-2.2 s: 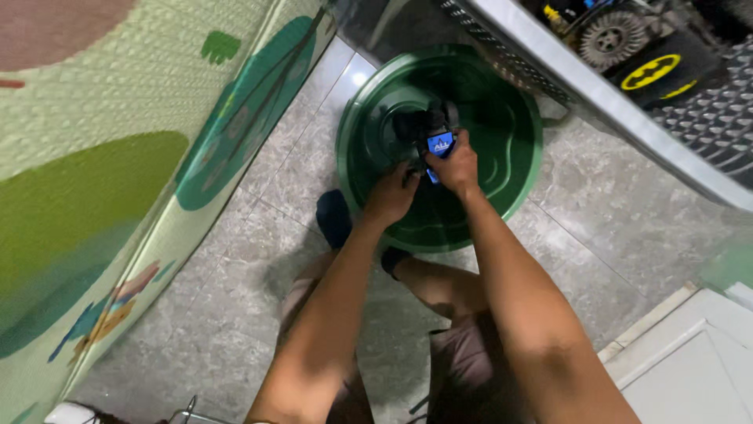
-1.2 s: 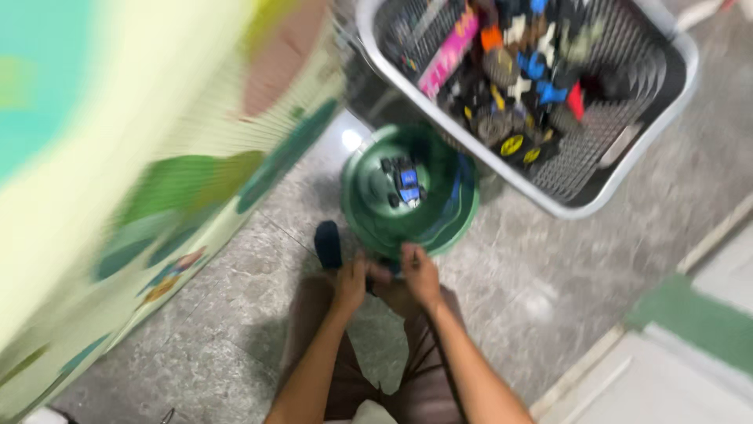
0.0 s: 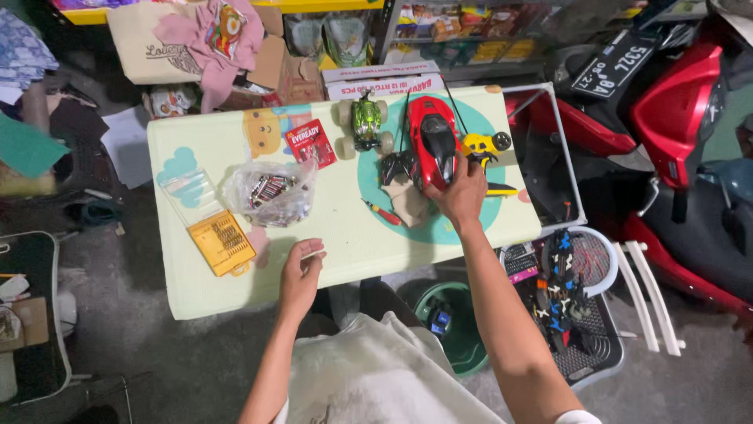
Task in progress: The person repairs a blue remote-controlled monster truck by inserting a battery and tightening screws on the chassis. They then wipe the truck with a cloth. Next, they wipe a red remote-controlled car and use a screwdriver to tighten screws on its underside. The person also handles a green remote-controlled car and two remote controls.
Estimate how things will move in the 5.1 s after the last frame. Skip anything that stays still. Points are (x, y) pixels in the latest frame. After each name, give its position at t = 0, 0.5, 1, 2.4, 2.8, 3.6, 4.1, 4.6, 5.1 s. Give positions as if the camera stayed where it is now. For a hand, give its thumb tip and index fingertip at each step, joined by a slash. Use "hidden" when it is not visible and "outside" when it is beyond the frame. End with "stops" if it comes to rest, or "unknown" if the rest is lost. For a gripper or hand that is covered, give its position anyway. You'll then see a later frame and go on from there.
red remote-controlled car: (434, 144) (439, 135) (474, 155) (342, 254) (394, 247) (376, 223) (350, 213) (346, 202) (343, 191)
beige cloth: (407, 201) (407, 201) (407, 201) (432, 209) (420, 172) (381, 192) (428, 247) (388, 237) (385, 215)
left hand: (317, 257)/(318, 243) (357, 252)/(358, 237) (403, 211)/(394, 191) (300, 265)/(324, 224) (371, 250)/(379, 212) (336, 216)/(359, 191) (298, 211)/(338, 177) (301, 196)/(336, 167) (293, 188)/(330, 156)
right hand: (428, 186)/(458, 150) (422, 181)/(459, 135) (525, 189)/(466, 169) (440, 204)/(437, 199) (438, 183)/(441, 153) (410, 216)/(385, 181) (444, 240)/(414, 224) (432, 266)/(388, 250) (411, 260)/(382, 228)

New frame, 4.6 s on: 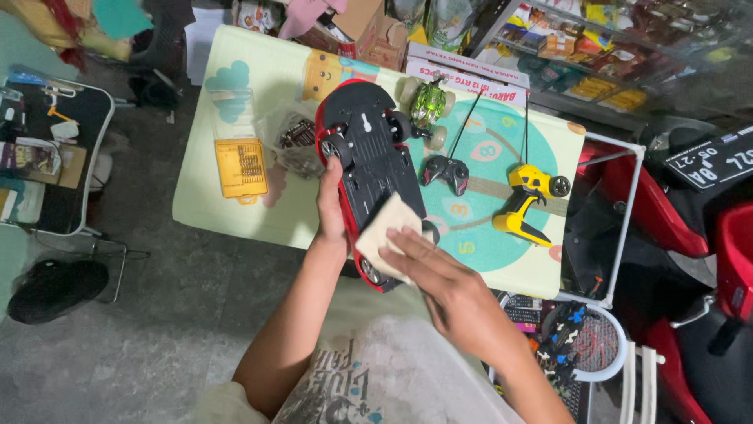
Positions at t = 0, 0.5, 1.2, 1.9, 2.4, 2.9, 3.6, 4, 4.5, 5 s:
red remote-controlled car: (371, 183) (371, 170) (373, 166) (394, 199) (393, 202) (402, 210) (426, 212) (430, 221) (441, 229) (419, 214)
beige cloth: (391, 236) (397, 212) (412, 212) (532, 213) (509, 218) (443, 209) (492, 227) (507, 226) (565, 188) (450, 270)
left hand: (329, 157)/(377, 143) (323, 147)/(374, 131) (317, 138)/(372, 115) (331, 162)/(400, 142) (337, 182)/(404, 169) (363, 187)/(400, 172) (400, 216)/(385, 154) (415, 224)/(422, 194) (442, 254)/(428, 188) (433, 266)/(403, 183)
right hand: (423, 283)/(385, 249) (404, 268)/(389, 224) (387, 295)/(404, 226) (547, 240)/(549, 202) (536, 232)/(520, 216) (475, 216)/(457, 190) (459, 243)/(450, 214) (506, 226)/(478, 221) (554, 216)/(553, 179) (485, 275)/(467, 263)

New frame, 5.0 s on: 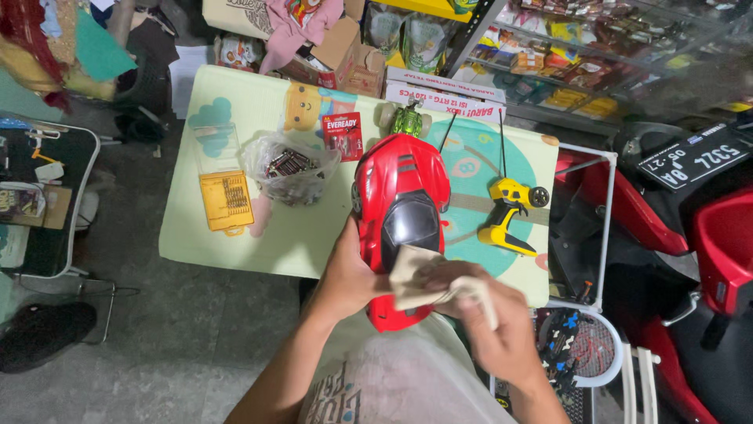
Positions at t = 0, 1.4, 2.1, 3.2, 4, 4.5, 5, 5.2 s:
red remote-controlled car: (402, 230) (413, 266) (389, 221) (406, 248) (401, 242) (382, 211) (366, 244) (370, 253)
beige cloth: (435, 283) (436, 202) (398, 213) (454, 198) (527, 228) (462, 304) (441, 339) (443, 347)
left hand: (419, 280)/(385, 200) (425, 307)/(409, 238) (402, 262)/(379, 203) (372, 247)/(414, 221) (362, 234)/(422, 223) (401, 288)/(390, 180) (357, 323)/(356, 187) (360, 327)/(352, 189)
right hand: (470, 285)/(452, 274) (426, 218)/(440, 195) (406, 259)/(388, 227) (480, 234)/(466, 195) (598, 221)/(527, 211) (440, 307)/(480, 296) (410, 337)/(456, 327) (406, 351)/(459, 335)

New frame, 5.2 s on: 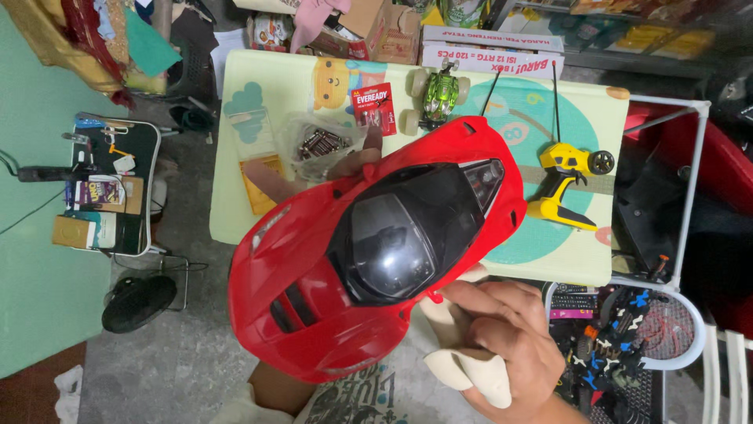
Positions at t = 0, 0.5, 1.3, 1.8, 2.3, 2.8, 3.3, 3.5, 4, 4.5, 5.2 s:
red remote-controlled car: (379, 245) (392, 248) (406, 228) (402, 209) (402, 212) (393, 200) (385, 202) (382, 194) (417, 168) (431, 195) (355, 221)
beige cloth: (461, 342) (468, 353) (460, 344) (556, 311) (449, 330) (547, 309) (474, 235) (556, 268) (519, 216) (572, 237) (467, 238)
left hand: (370, 321)/(356, 179) (382, 305)/(342, 171) (380, 241)/(371, 169) (459, 266)/(448, 170) (363, 269)/(385, 179) (437, 258)/(431, 204) (418, 259)/(411, 196) (368, 234)/(389, 173) (369, 184)/(407, 160) (395, 226)/(419, 186) (327, 238)/(340, 217)
right hand: (423, 344)/(478, 330) (442, 362)/(469, 343) (448, 349)/(463, 317) (553, 308)/(619, 278) (434, 331)/(459, 309) (556, 313)/(577, 266) (444, 263)/(453, 221) (560, 259)/(545, 249) (495, 226)/(507, 199) (613, 256)/(598, 200) (476, 233)/(474, 217)

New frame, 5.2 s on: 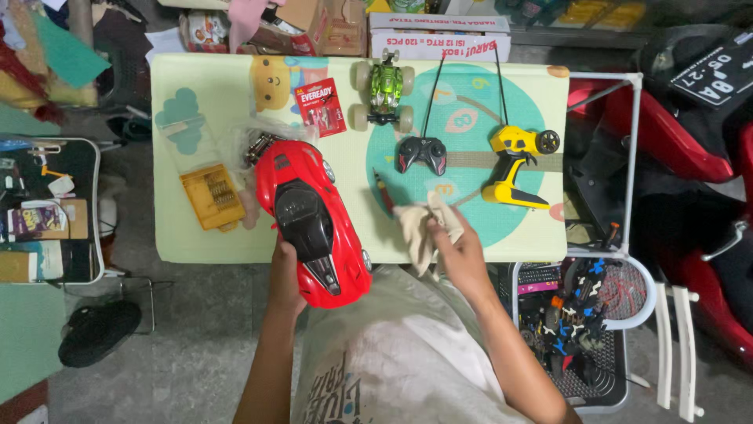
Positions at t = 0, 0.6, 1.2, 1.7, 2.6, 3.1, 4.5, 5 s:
red remote-controlled car: (312, 224) (357, 218) (336, 204) (294, 188) (265, 149) (278, 157) (291, 155) (296, 157)
beige cloth: (424, 230) (448, 203) stops
red and yellow screwdriver: (384, 192) (384, 192) (384, 192) (415, 194) (324, 238) (315, 234) (320, 218) (314, 216)
left hand: (283, 245)/(297, 220) (319, 215)/(337, 192) (323, 222)/(344, 207) (308, 234)/(315, 198) (283, 201)/(271, 163) (288, 218)/(281, 178) (298, 202)/(271, 160) (300, 202)/(274, 161)
right hand: (432, 224)/(429, 208) (374, 228)/(366, 197) (394, 195)/(392, 176) (430, 206)/(425, 191) (350, 252)/(342, 224) (343, 243)/(335, 225) (339, 219)/(343, 208) (325, 218)/(332, 202)

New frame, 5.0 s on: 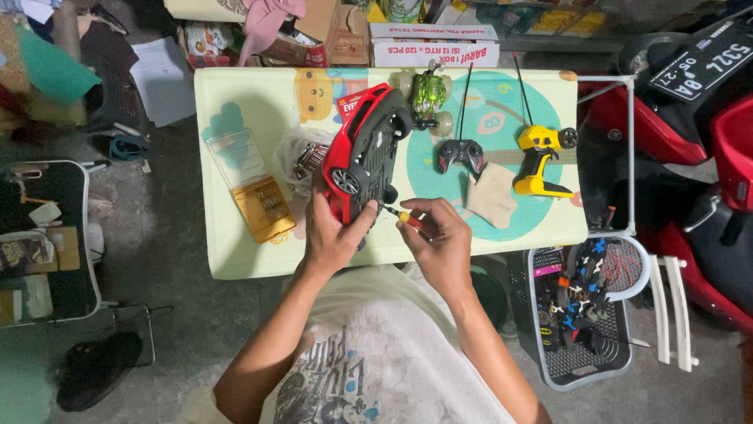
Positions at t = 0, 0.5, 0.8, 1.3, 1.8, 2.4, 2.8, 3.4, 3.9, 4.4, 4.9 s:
red remote-controlled car: (366, 159) (363, 158) (356, 158) (355, 158) (352, 157) (353, 157) (354, 157) (349, 157) (339, 156) (347, 159) (354, 158)
red and yellow screwdriver: (406, 218) (405, 215) (408, 218) (404, 217) (407, 216) (405, 215) (408, 216) (413, 218) (435, 205) (408, 210) (403, 208)
left hand: (372, 204)/(341, 163) (370, 204)/(340, 164) (369, 201)/(339, 167) (368, 202)/(340, 167) (368, 201)/(341, 168) (369, 200)/(341, 168) (369, 201)/(342, 169) (365, 201)/(338, 166) (347, 190)/(327, 157) (367, 201)/(343, 168) (372, 199)/(348, 164)
right hand: (400, 220)/(405, 202) (407, 212)/(406, 200) (403, 217)/(407, 201) (403, 217)/(407, 204) (401, 220)/(407, 203) (405, 216)/(407, 202) (402, 218)/(407, 204) (405, 224)/(409, 211) (425, 209)/(413, 203) (397, 211)/(403, 207) (399, 217)/(407, 204)

